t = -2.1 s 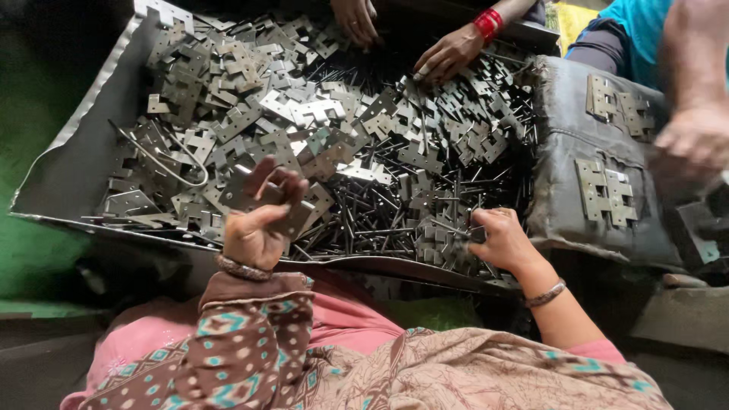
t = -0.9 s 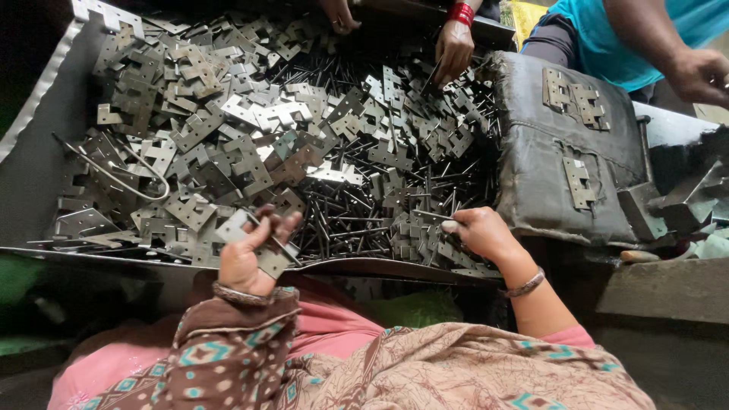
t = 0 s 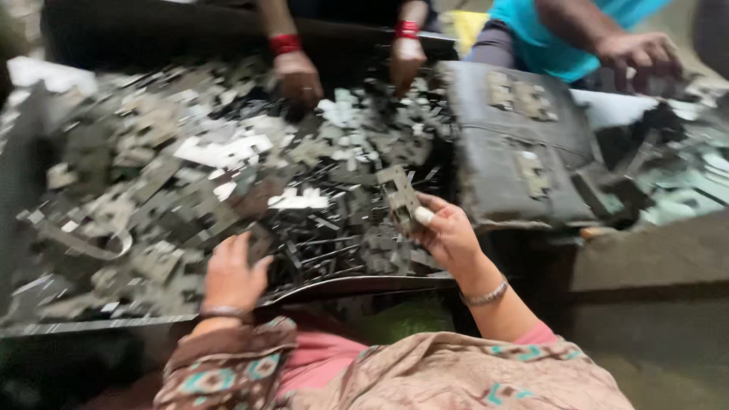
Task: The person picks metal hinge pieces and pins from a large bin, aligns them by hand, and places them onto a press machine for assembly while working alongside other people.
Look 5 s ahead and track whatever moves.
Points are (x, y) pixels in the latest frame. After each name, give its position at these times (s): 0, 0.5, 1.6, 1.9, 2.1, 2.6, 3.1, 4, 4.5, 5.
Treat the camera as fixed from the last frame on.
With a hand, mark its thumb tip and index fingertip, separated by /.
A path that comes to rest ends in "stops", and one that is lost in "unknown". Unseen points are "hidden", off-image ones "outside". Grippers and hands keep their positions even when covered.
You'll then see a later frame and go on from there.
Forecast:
steel hinge leaf: (398, 199) (555, 168) (555, 172) (555, 172) (555, 172) hidden hidden hidden hidden hidden
steel hinge leaf: (402, 203) (555, 168) (555, 172) (555, 172) (555, 172) hidden hidden hidden hidden hidden
steel hinge leaf: (255, 241) (258, 240) (320, 256) (317, 253) (320, 254) (305, 272) (384, 215) (515, 168) (515, 168) hidden
steel hinge leaf: hidden hidden (402, 224) (402, 216) (412, 213) (367, 226) (389, 220) (515, 168) (515, 168) hidden
steel hinge pin: hidden hidden hidden (341, 247) (342, 246) (317, 269) (385, 216) hidden hidden hidden
steel hinge leaf: hidden hidden hidden hidden hidden hidden hidden (274, 236) (301, 266) (258, 252)
steel hinge leaf: hidden hidden hidden hidden hidden hidden hidden (388, 247) (389, 234) (393, 232)
left hand: (269, 258)/(248, 230) (249, 250)/(246, 233) (313, 260)/(320, 252) (320, 255)/(312, 250) (318, 254)/(316, 252) (300, 253)/(311, 238) (289, 264)/(265, 249) (245, 235)/(245, 230) (305, 260)/(295, 255) (263, 264)/(255, 250)
right hand: (422, 212)/(411, 196) (556, 176)/(554, 167) (419, 226)/(416, 217) (420, 210)/(420, 206) (429, 206)/(430, 200) (377, 246)/(381, 220) (408, 233)/(398, 209) (403, 258)/(385, 236) (408, 230)/(397, 219) (403, 224)/(401, 212)

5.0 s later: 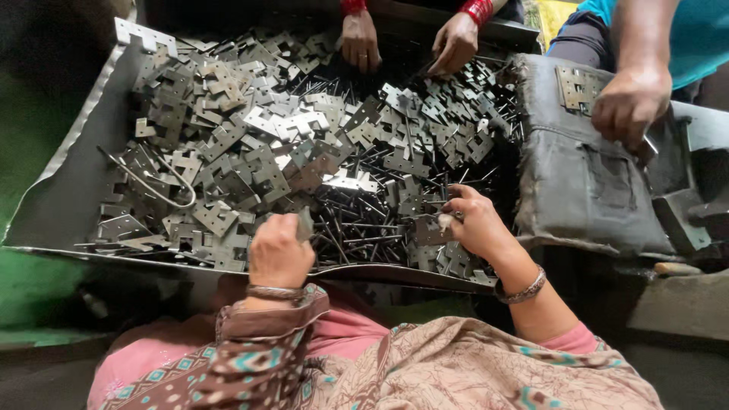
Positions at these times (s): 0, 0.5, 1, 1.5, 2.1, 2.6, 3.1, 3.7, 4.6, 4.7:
steel hinge leaf: (298, 225) (208, 238) (322, 247) (628, 144) (600, 177) hidden hidden hidden hidden hidden
steel hinge leaf: (433, 225) (461, 198) (340, 255) (628, 144) (600, 177) hidden hidden hidden hidden hidden
steel hinge pin: hidden (230, 228) (333, 238) hidden hidden hidden hidden hidden hidden hidden
steel hinge leaf: hidden hidden hidden hidden (278, 204) (331, 227) (293, 237) (430, 213) (617, 181) (617, 181)
steel hinge leaf: hidden hidden hidden hidden (405, 239) (451, 208) (415, 203) (434, 216) (617, 181) (617, 181)
steel hinge pin: hidden hidden hidden hidden hidden hidden (316, 236) (428, 214) hidden hidden
left hand: (301, 237)/(296, 224) (206, 211)/(209, 201) (334, 228)/(347, 224) (304, 249)/(280, 247) (269, 194)/(290, 195) (325, 235)/(321, 230) (302, 212)/(308, 201) (260, 221)/(238, 218) (229, 198)/(279, 191) (301, 192)/(314, 180)
right hand: (444, 219)/(443, 206) (476, 195)/(480, 172) (372, 249)/(358, 216) (629, 167)/(639, 134) (424, 249)/(396, 225) (461, 213)/(457, 203) (420, 217)/(418, 193) (451, 227)/(439, 202) (437, 218)/(422, 188) (434, 219)/(419, 191)

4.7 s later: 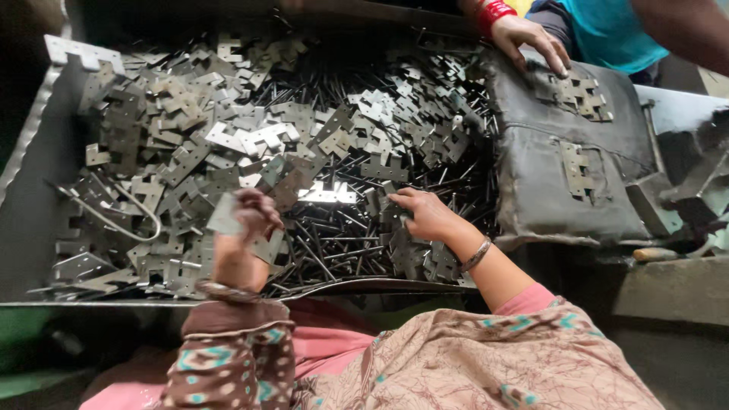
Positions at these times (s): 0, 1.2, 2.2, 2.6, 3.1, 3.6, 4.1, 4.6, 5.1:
steel hinge leaf: (245, 225) (257, 239) (350, 224) (597, 142) (562, 164) (562, 164) (562, 164) hidden hidden
steel hinge leaf: (387, 205) (404, 211) (354, 226) (597, 142) (562, 164) (562, 164) (562, 164) hidden hidden
steel hinge pin: hidden (297, 239) (342, 234) hidden hidden hidden hidden hidden hidden
steel hinge leaf: hidden hidden hidden (234, 242) (214, 256) (114, 335) (206, 288) (306, 265) (304, 257)
left hand: (256, 210)/(273, 195) (293, 227)/(292, 223) (319, 264)/(309, 231) (250, 259)/(214, 233) (211, 260)/(198, 240) (94, 331)/(98, 316) (187, 281)/(202, 270) (296, 270)/(298, 262) (301, 268)/(303, 254)
right hand: (406, 220)/(388, 193) (415, 224)/(408, 205) (386, 231)/(369, 206) (598, 152)/(607, 128) (418, 307)/(406, 291) (408, 301)/(401, 287) (415, 230)/(409, 193) (434, 229)/(425, 197) (408, 189)/(406, 181)

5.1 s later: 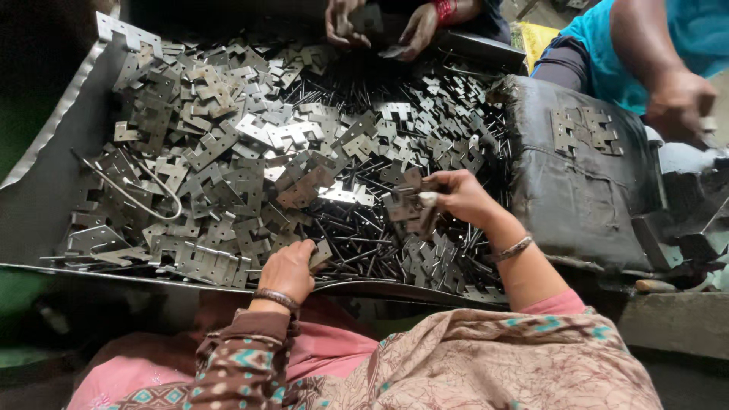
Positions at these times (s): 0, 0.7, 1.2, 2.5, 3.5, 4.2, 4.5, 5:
steel hinge leaf: (316, 254) (280, 266) (357, 227) (535, 179) hidden hidden hidden hidden
steel hinge leaf: (410, 205) (395, 217) (361, 226) (535, 179) hidden hidden hidden hidden
steel hinge pin: hidden (298, 260) (365, 226) hidden hidden hidden hidden hidden
steel hinge leaf: hidden hidden hidden (244, 216) (282, 249) (564, 149) (557, 188) (557, 188)
steel hinge leaf: hidden hidden hidden (365, 172) (361, 219) (565, 149) (561, 187) (561, 187)
steel hinge leaf: hidden hidden hidden hidden hidden hidden (262, 228) (253, 199)
left hand: (308, 265)/(311, 252) (302, 254)/(306, 232) (352, 248)/(345, 224) (239, 223)/(243, 202) (306, 225)/(315, 214) (239, 226)/(218, 217) (265, 224)/(261, 218) (264, 221)/(245, 183)
right hand: (422, 198)/(419, 191) (407, 212)/(401, 181) (397, 229)/(380, 201) (372, 182)/(372, 160) (383, 221)/(379, 194) (574, 170)/(581, 148) (509, 176)/(519, 151) (357, 191)/(359, 169)

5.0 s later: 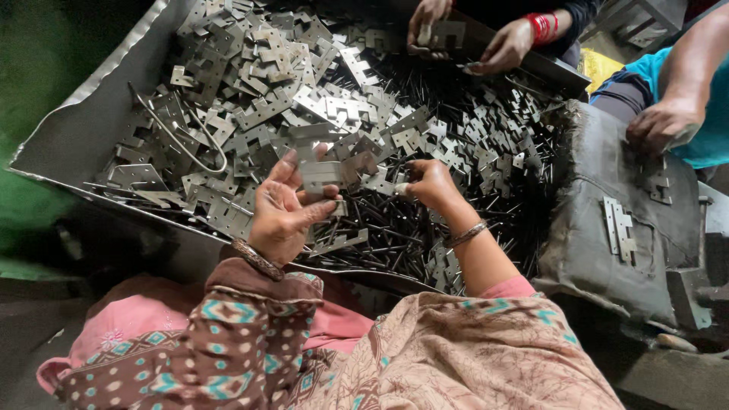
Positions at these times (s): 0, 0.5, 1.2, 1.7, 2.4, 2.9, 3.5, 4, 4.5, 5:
steel hinge leaf: (321, 177) (383, 196) (356, 243) (546, 233) (643, 222) (631, 238) (631, 238) hidden hidden hidden
shiny steel hinge leaf: (387, 182) (428, 217) (369, 246) (551, 233) (646, 222) (631, 238) (631, 238) hidden hidden hidden
steel hinge leaf: hidden hidden hidden (359, 240) (346, 230) (340, 224) (357, 246) (346, 233) (296, 227) (306, 237)
steel hinge leaf: hidden hidden hidden hidden hidden hidden hidden (438, 207) (420, 205) (443, 178)
left hand: (325, 201)/(315, 159) (379, 197)/(379, 194) (334, 220)/(361, 212) (360, 261)/(354, 225) (317, 237)/(329, 225) (308, 208)/(318, 200) (353, 252)/(352, 242) (349, 243)/(347, 237) (289, 202)/(295, 200) (315, 218)/(322, 212)
right hand: (402, 189)/(408, 167) (445, 224)/(443, 206) (395, 256)/(392, 225) (549, 239)/(545, 205) (648, 242)/(650, 216) (482, 280)/(466, 236) (485, 295)/(470, 276) (445, 227)/(444, 194) (416, 226)/(420, 202) (453, 176)/(457, 165)

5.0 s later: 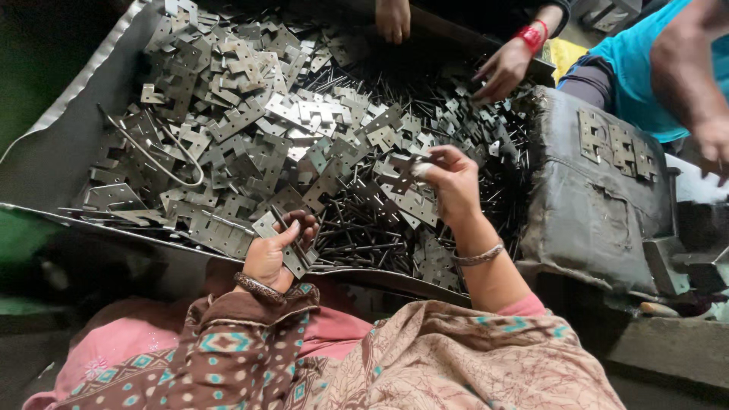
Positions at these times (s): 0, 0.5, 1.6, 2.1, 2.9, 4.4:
steel hinge leaf: (285, 241) (338, 255) (350, 276) (434, 221) (620, 213) hidden
steel hinge leaf: (410, 171) (344, 258) (364, 241) (437, 223) (620, 213) hidden
steel hinge pin: (290, 237) hidden (359, 270) (428, 223) hidden hidden
steel hinge leaf: hidden hidden hidden hidden (311, 217) (204, 217)
left hand: (294, 223)/(300, 216) (327, 231)/(357, 230) (326, 229)/(362, 239) (369, 240)/(373, 221) (302, 222)/(306, 208) (227, 225)/(196, 186)
right hand: (423, 169)/(426, 158) (387, 299)/(358, 284) (377, 271)/(363, 247) (459, 235)/(449, 212) (446, 231)/(447, 188) (403, 242)/(395, 233)

